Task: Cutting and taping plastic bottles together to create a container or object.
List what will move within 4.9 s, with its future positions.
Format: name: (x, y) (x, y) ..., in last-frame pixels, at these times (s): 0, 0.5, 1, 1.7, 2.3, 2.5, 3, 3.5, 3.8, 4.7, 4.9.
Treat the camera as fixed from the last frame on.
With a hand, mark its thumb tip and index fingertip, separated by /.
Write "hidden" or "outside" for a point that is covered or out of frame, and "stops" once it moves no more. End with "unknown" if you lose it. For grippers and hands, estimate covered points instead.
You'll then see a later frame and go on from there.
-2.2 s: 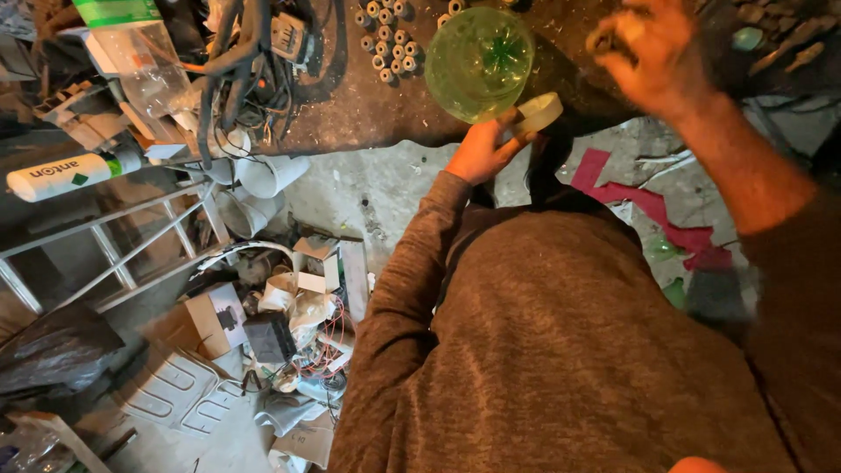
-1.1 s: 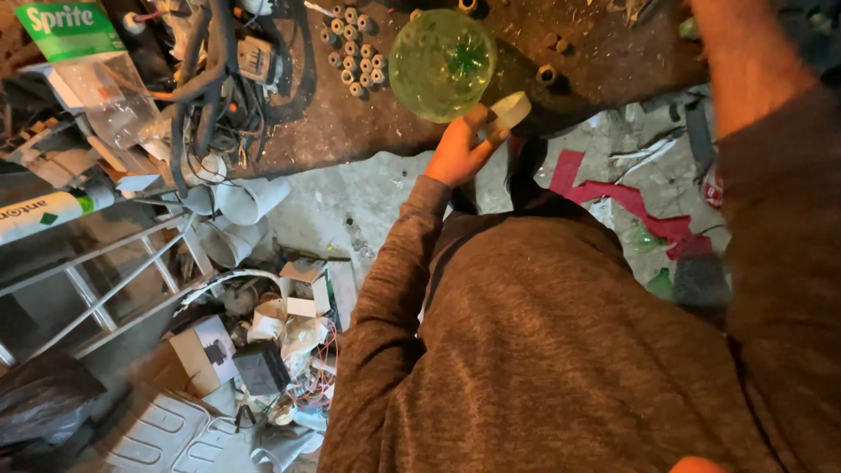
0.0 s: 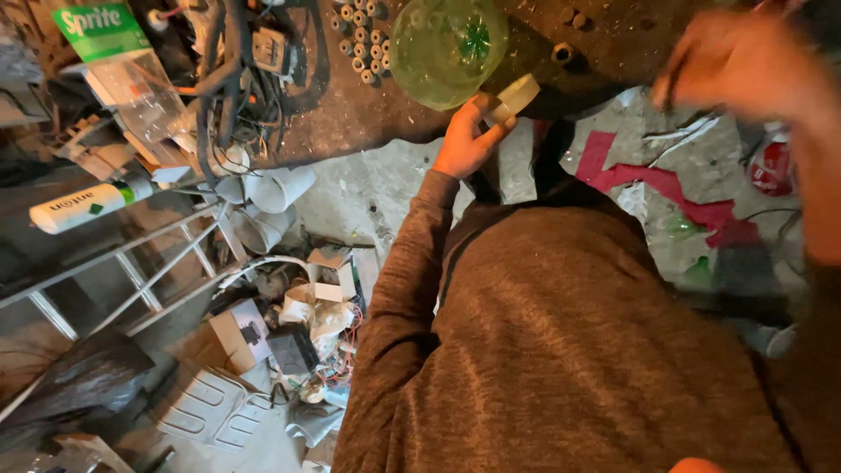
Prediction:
roll of clear tape: (513, 100) (514, 101) (515, 101) (513, 102) (513, 103) (510, 106) (493, 136) (494, 143) (488, 154) (379, 105) (342, 111)
small scissors: hidden (580, 232) (572, 162) (546, 131) (550, 125) (551, 127) hidden hidden hidden hidden hidden
left hand: (512, 122)/(505, 108) (511, 122)/(508, 105) (508, 125)/(508, 107) (505, 127)/(508, 100) (503, 127)/(503, 102) (500, 128)/(498, 102) (482, 149)/(482, 144) (460, 148)/(495, 131) (466, 170)/(477, 158) (398, 127)/(388, 118) (364, 130)/(352, 122)
right hand: (654, 111)/(659, 99) (610, 266)/(589, 221) (586, 201)/(571, 182) (557, 155)/(543, 140) (560, 149)/(556, 135) (563, 152)/(566, 140) (647, 103)/(673, 95) (616, 109)/(621, 100) (564, 134)/(567, 116) (453, 107)/(432, 80) (497, 64)/(507, 49)

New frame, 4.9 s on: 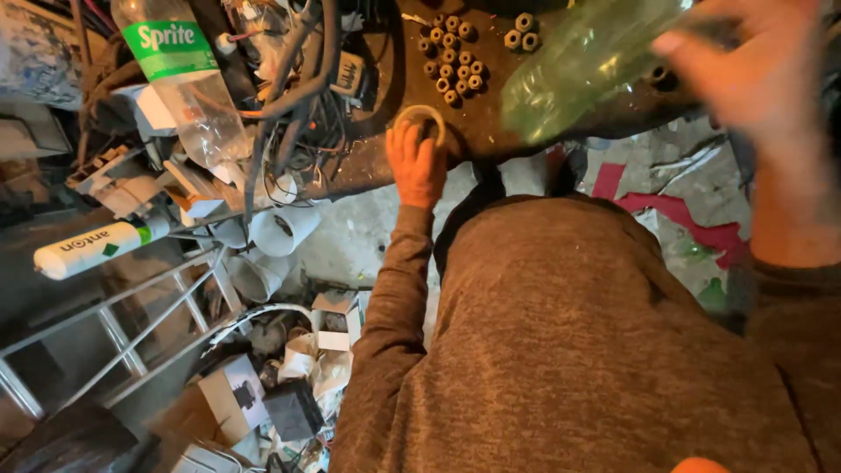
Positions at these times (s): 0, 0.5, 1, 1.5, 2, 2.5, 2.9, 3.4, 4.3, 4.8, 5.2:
roll of clear tape: (420, 127) (391, 132) stops
cut green plastic bottle: (591, 63) (574, 66) (579, 93) (558, 64) (572, 60) (564, 63) (565, 56) (572, 60) (572, 56) stops
metal hex nut fitting: (661, 76) (661, 76) (661, 76) (661, 76) (680, 77) (583, 93) (566, 88) (561, 85) (561, 68) (570, 64) (566, 61)
left hand: (442, 147)/(433, 138) (416, 144)/(400, 133) (492, 167)/(464, 126) (523, 126)/(497, 67) (555, 118)/(552, 73) (550, 109)/(551, 68) (541, 91)/(548, 67) (550, 86)/(548, 71) (555, 68)/(547, 48) (562, 70)/(560, 39) (564, 81)/(569, 37)
right hand: (660, 55)/(670, 41) (644, 38)/(650, 5) (647, 54)/(658, 49) (669, 84)/(684, 63) (681, 86)/(694, 65) (608, 77)/(592, 72) (587, 78)/(570, 61) (584, 77)/(585, 37) (588, 84)/(596, 67) stops

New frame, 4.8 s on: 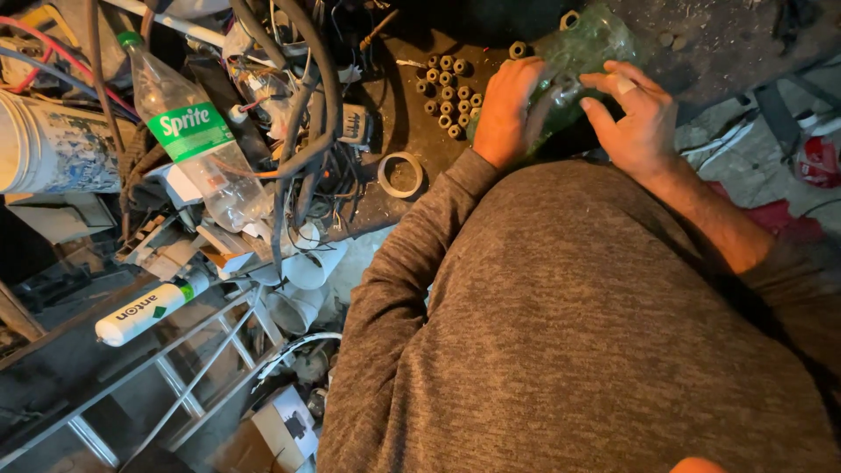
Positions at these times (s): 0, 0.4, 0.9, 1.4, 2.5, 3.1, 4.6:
cut green plastic bottle: (568, 72) (568, 74) (569, 73) (568, 70) (565, 69) (570, 69) (535, 99)
metal hex nut fitting: (564, 87) (558, 87) (566, 93) (566, 90) (576, 82) (569, 84) (557, 102)
left hand: (557, 94)/(550, 65) (560, 104)/(558, 63) (566, 113)/(564, 65) (556, 117)/(559, 65) (564, 108)/(557, 64) (560, 111)/(563, 68) (430, 183)/(401, 176)
right hand: (586, 101)/(593, 87) (587, 97)/(591, 84) (588, 101)/(598, 89) (585, 102)/(596, 84) (594, 102)/(615, 59) (581, 107)/(586, 71) (584, 105)/(583, 76)

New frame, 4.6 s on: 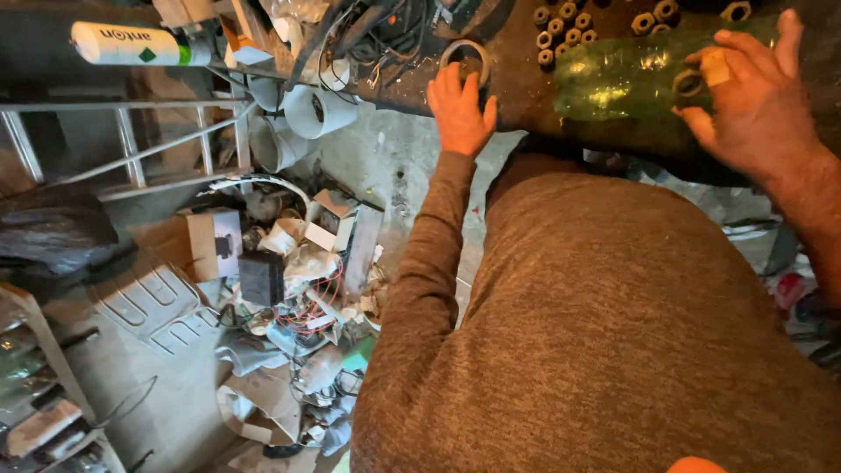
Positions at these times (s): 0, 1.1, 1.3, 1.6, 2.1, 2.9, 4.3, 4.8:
roll of clear tape: (464, 63) outside outside outside outside outside outside outside
cut green plastic bottle: (650, 76) (689, 84) (688, 72) (678, 97) (664, 87) stops
metal hex nut fitting: (689, 85) outside outside hidden hidden hidden hidden hidden
left hand: (495, 97)/(475, 70) (627, 32)/(628, 4) (668, 16)/outside (677, 9)/outside (674, 29)/(692, 6) (695, 40)/outside (670, 54)/(698, 20) (688, 49)/(704, 9)
right hand: (690, 113)/(715, 82) (775, 68)/(815, 41) (779, 53)/(804, 53) (760, 90)/(800, 60) (799, 8)/outside outside (708, 12)/outside (717, 11)/outside

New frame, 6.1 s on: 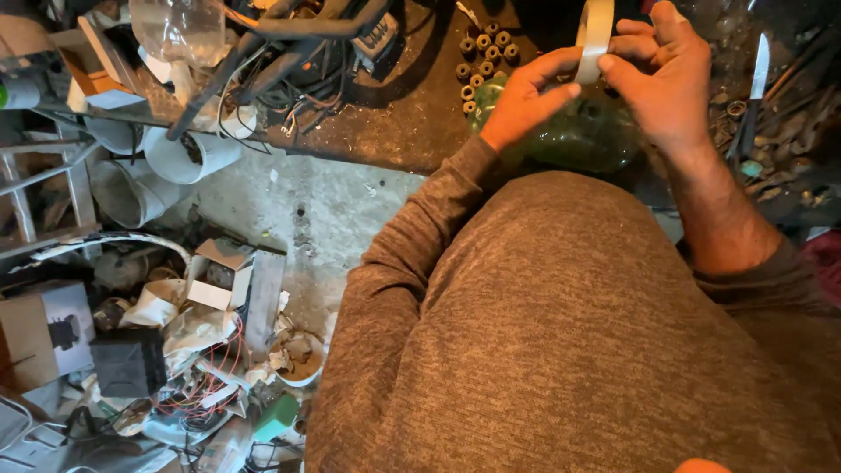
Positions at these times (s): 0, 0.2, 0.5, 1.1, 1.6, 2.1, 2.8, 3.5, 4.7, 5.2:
roll of clear tape: (594, 39) (592, 39) (562, 42) (543, 43) (515, 37) (494, 21) (378, 12) (336, 38) (325, 85) (320, 81)
left hand: (575, 86)/(586, 53) (579, 80)/(590, 52) (543, 38)/(574, 26) (530, 61)/(547, 41) (516, 60)/(525, 48) (476, 36)/(495, 15) (385, 43)/(382, 14) (321, 62)/(322, 42) (323, 127)/(320, 100) (327, 124)/(325, 97)
right hand: (603, 60)/(628, 22) (616, 42)/(629, 3) (592, 86)/(587, 52) (562, 35)/(585, 25) (532, 11)/(532, 1) (538, 34)/(544, 33) (413, 37)/(423, 19) (369, 50)/(380, 37) (352, 53)/(373, 46) (335, 81)/(319, 67)

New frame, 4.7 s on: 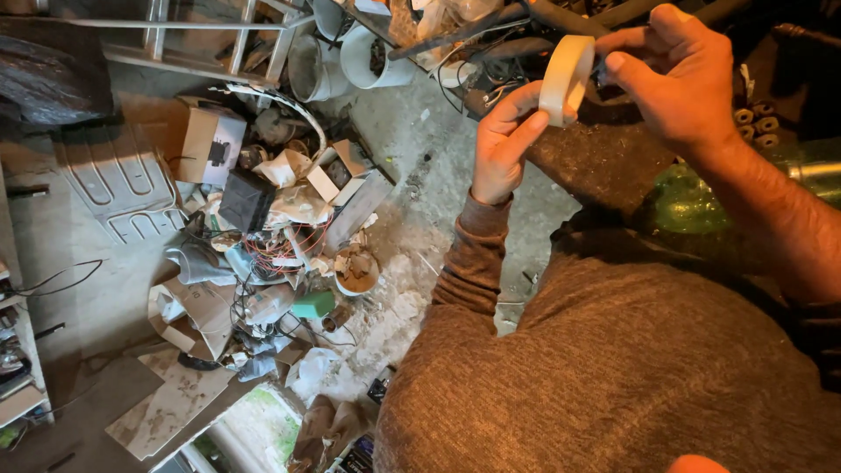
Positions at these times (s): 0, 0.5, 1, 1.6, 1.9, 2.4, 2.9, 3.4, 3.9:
roll of clear tape: (566, 80) (570, 78) (555, 70) (553, 74) (582, 88) (577, 77) (574, 76) (576, 81) (566, 82)
left hand: (540, 117)/(552, 90) (544, 115)/(556, 89) (502, 97)/(531, 54) (551, 111)/(537, 58) (567, 118)/(553, 67) (573, 123)/(565, 87) (564, 128)/(567, 91) (567, 128)/(571, 92) (539, 86)/(553, 56)
right hand: (612, 63)/(638, 66) (591, 89)/(591, 72) (594, 113)/(608, 75) (585, 111)/(605, 71) (602, 92)/(628, 86) (601, 89)/(626, 64) (593, 90)/(611, 70) (598, 81)/(601, 64) (584, 127)/(596, 93)

